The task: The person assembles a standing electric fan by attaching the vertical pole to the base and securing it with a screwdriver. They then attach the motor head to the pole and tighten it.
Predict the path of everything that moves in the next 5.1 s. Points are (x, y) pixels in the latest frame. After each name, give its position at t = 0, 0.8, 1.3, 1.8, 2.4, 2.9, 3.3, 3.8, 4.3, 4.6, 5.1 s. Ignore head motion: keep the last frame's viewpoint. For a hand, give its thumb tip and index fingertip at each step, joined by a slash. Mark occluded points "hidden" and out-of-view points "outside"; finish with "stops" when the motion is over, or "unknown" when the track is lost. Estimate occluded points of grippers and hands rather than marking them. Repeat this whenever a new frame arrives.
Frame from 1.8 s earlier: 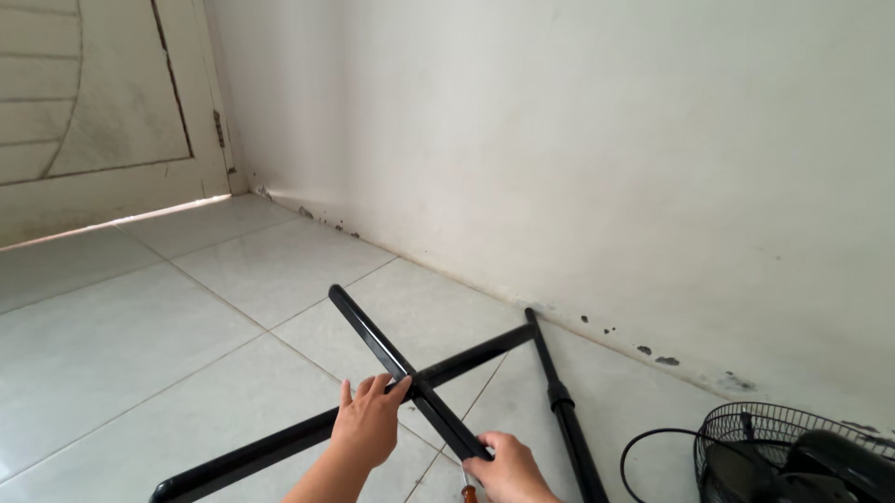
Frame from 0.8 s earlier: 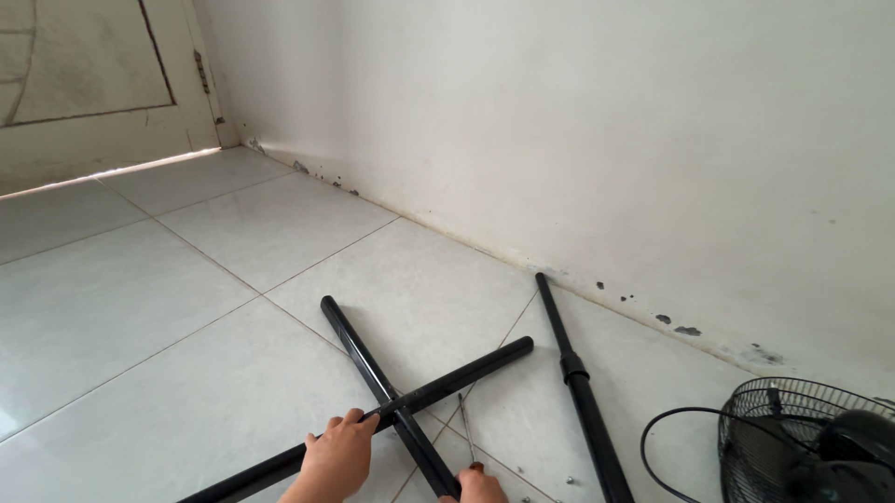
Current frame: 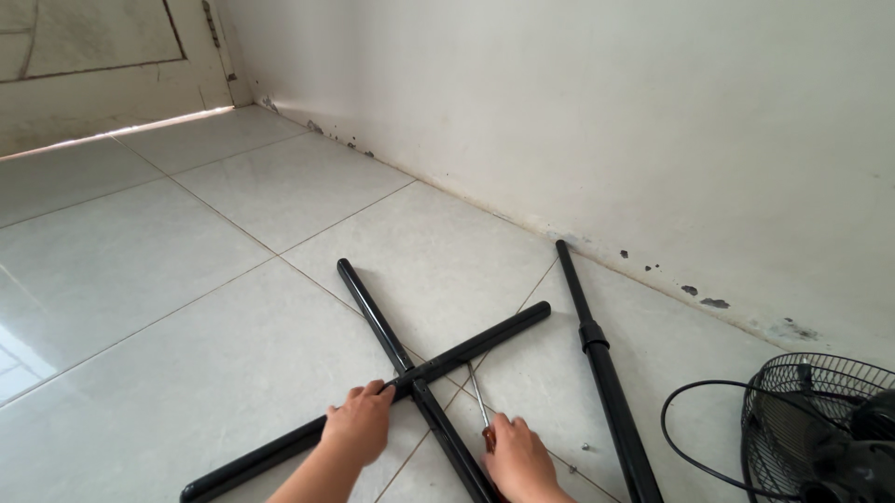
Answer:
black cross-shaped fan base: (413, 380) (415, 377) (414, 382) (409, 383) (407, 394) (430, 418) stops
black telescopic fan pole: (596, 349) (596, 349) (603, 353) (605, 357) (609, 312) (561, 184) (459, 182) (473, 241) (473, 265) (462, 253) (455, 276)
left hand: (371, 422)/(390, 388) (408, 398)/(409, 363) (410, 396)/(408, 360) (389, 404)/(388, 366) (359, 415)/(386, 389) (424, 375)/(437, 336) (481, 360)/(472, 307) (460, 372)/(456, 320) (447, 379)/(448, 331) (453, 372)/(446, 329) (449, 381)/(440, 339)
right hand: (487, 460)/(498, 436) (582, 393)/(589, 374) (601, 416)/(616, 372) (605, 427)/(625, 384) (581, 377)/(594, 361) (518, 296)/(546, 254) (447, 323)/(471, 259) (451, 333)/(464, 275) (447, 351)/(459, 295) (450, 341)/(461, 277) (446, 339)/(456, 294)

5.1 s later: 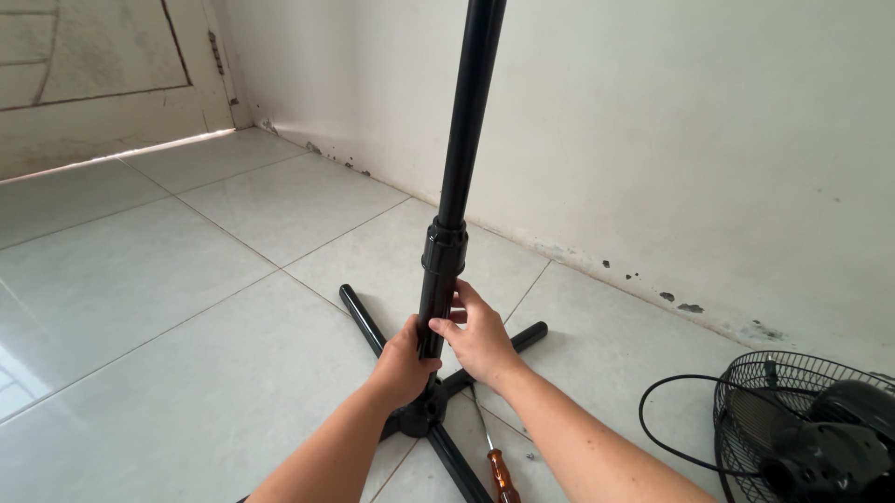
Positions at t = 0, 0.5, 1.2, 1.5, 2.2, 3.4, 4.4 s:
screwdriver with amber handle: (495, 456) (495, 456) (495, 456) (495, 456) (495, 456) (504, 459) (595, 317)
small silver screw: (525, 450) (525, 450) (525, 450) (525, 450) (525, 450) hidden (509, 282)
left hand: (436, 364)/(429, 328) (437, 366)/(430, 329) (418, 382)/(391, 331) (456, 389)/(443, 389) (524, 430)/(527, 421) (499, 367)/(501, 365) (502, 287)/(505, 287)
right hand: (434, 322)/(443, 285) (433, 323)/(440, 299) (469, 330)/(471, 289) (513, 351)/(511, 337) (570, 423)/(563, 420) (491, 448)/(500, 438) (574, 325)/(555, 295)

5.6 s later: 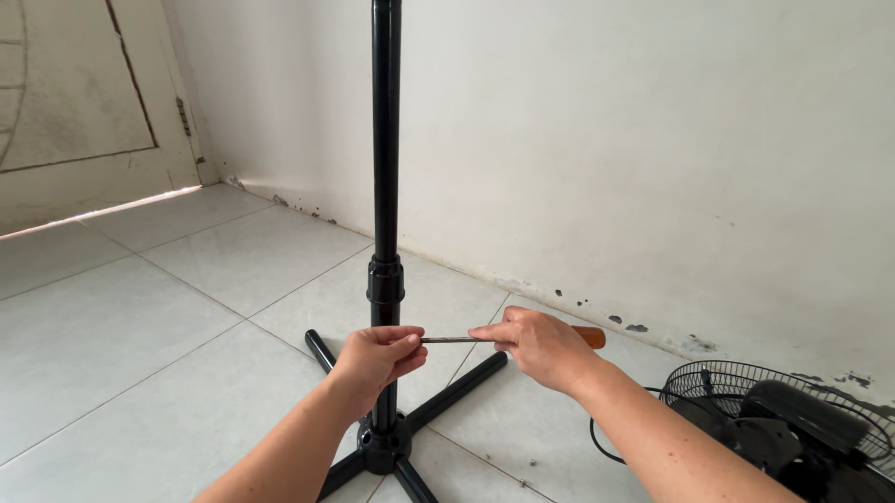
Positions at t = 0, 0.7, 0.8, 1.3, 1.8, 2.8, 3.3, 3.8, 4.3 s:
screwdriver with amber handle: (506, 338) (500, 383) (497, 385) (423, 361) (410, 365) (408, 395) (402, 386) (393, 376) (396, 371)
left hand: (413, 336)/(421, 335) (416, 428)/(422, 415) (419, 433)/(422, 423) (396, 434)/(398, 422) (407, 452)/(407, 439) (419, 431)/(410, 412) (417, 397)/(408, 379) (416, 383)/(401, 370) (413, 379)/(400, 366)
right hand: (502, 348)/(472, 338) (488, 397)/(476, 395) (495, 405)/(470, 391) (435, 358)/(430, 336) (407, 355)/(406, 339) (390, 384)/(418, 369) (408, 372)/(403, 365) (400, 374)/(395, 366) (404, 368)/(400, 360)

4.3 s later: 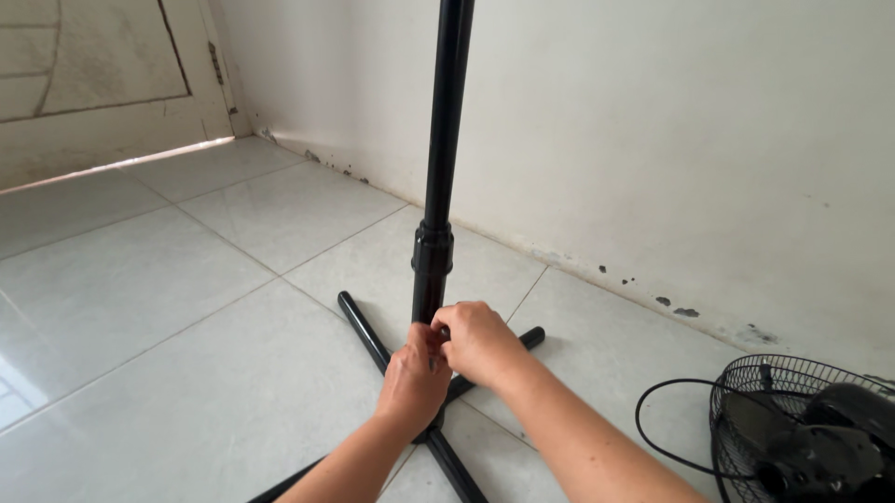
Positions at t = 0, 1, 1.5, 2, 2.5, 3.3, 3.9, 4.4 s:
black cross-shaped fan base: (420, 423) (420, 423) (420, 423) (420, 423) (420, 423) (419, 407) (425, 394) (449, 404)
black telescopic fan pole: (432, 265) (432, 265) (432, 265) (432, 265) (432, 265) (428, 258) (442, 225) (472, 247)
screwdriver with amber handle: (435, 345) (433, 347) hidden hidden hidden (521, 319) (562, 307) (567, 320)
left hand: (451, 354)/(436, 339) (453, 352)/(437, 345) (448, 352)/(433, 344) (447, 352)/(436, 347) (449, 353)/(435, 350) (452, 287)/(413, 276) (459, 251)/(426, 221) (484, 267)/(467, 244)
right hand: (443, 343)/(439, 334) (444, 344)/(445, 336) (441, 345)/(448, 340) (457, 351)/(457, 338) (440, 348)/(456, 337) (536, 283)/(551, 286) (586, 260)/(599, 270) (583, 275)/(603, 286)

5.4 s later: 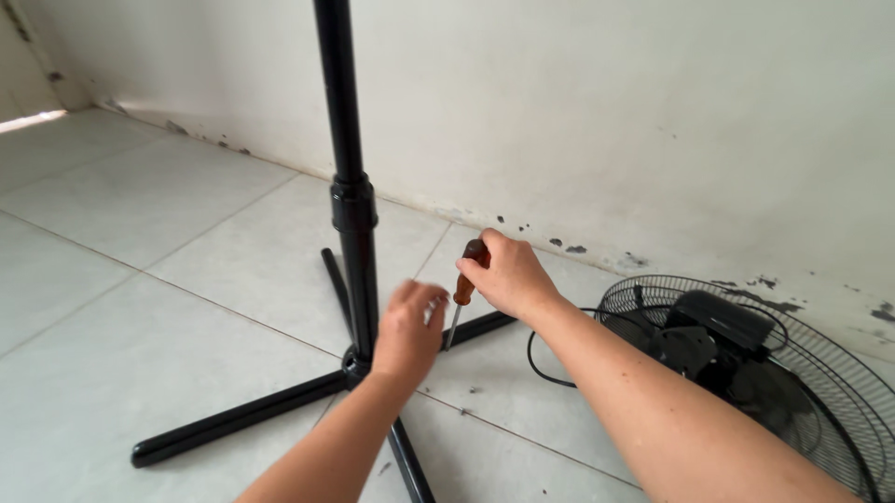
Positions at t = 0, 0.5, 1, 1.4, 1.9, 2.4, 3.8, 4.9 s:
screwdriver with amber handle: (461, 299) (498, 318) (523, 321) (531, 298) (491, 254) (438, 270) (409, 307) (383, 342)
small silver screw: (473, 390) (476, 374) (479, 361) (481, 352) (423, 324) (382, 354) hidden hidden
left hand: (440, 303)/(439, 295) (476, 390)/(483, 381) (471, 397)/(476, 396) (477, 354)/(480, 350) (423, 328)/(426, 325) (380, 357)/(386, 349) (364, 375)/(363, 360) (367, 366)/(377, 358)
right hand: (460, 262)/(479, 260) (500, 283)/(513, 285) (536, 289)/(544, 295) (555, 254)/(559, 262) (532, 196)/(524, 210) (465, 215)/(466, 209) (416, 269)/(427, 262) (362, 329)/(408, 329)

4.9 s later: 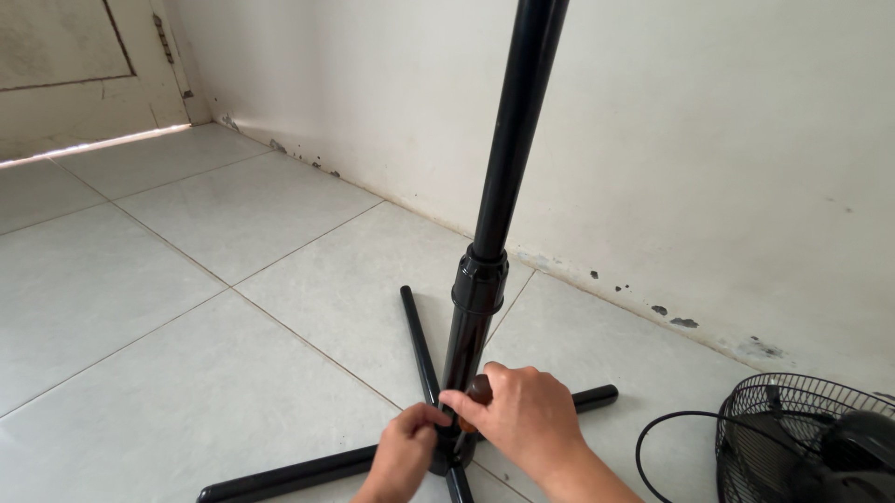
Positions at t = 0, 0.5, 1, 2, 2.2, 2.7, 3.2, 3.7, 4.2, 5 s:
screwdriver with amber handle: (467, 421) (470, 415) (469, 412) (466, 408) (470, 398) (457, 398) (473, 418) (509, 387) (529, 372) (534, 360)
left hand: (433, 429)/(444, 420) (479, 434)/(466, 420) (486, 423)/(472, 413) (483, 406)/(465, 400) (483, 409)/(464, 400) (476, 412)/(460, 404) (434, 411)/(438, 414) (416, 422)/(414, 417) (428, 422)/(440, 413) (433, 416)/(450, 408)
right hand: (445, 400)/(495, 408) (470, 403)/(477, 383) (478, 396)/(481, 385) (456, 392)/(493, 382) (474, 393)/(498, 384) (456, 407)/(465, 388) (458, 383)/(483, 382) (530, 322)/(544, 343) (571, 307)/(575, 336) (571, 296)/(573, 310)

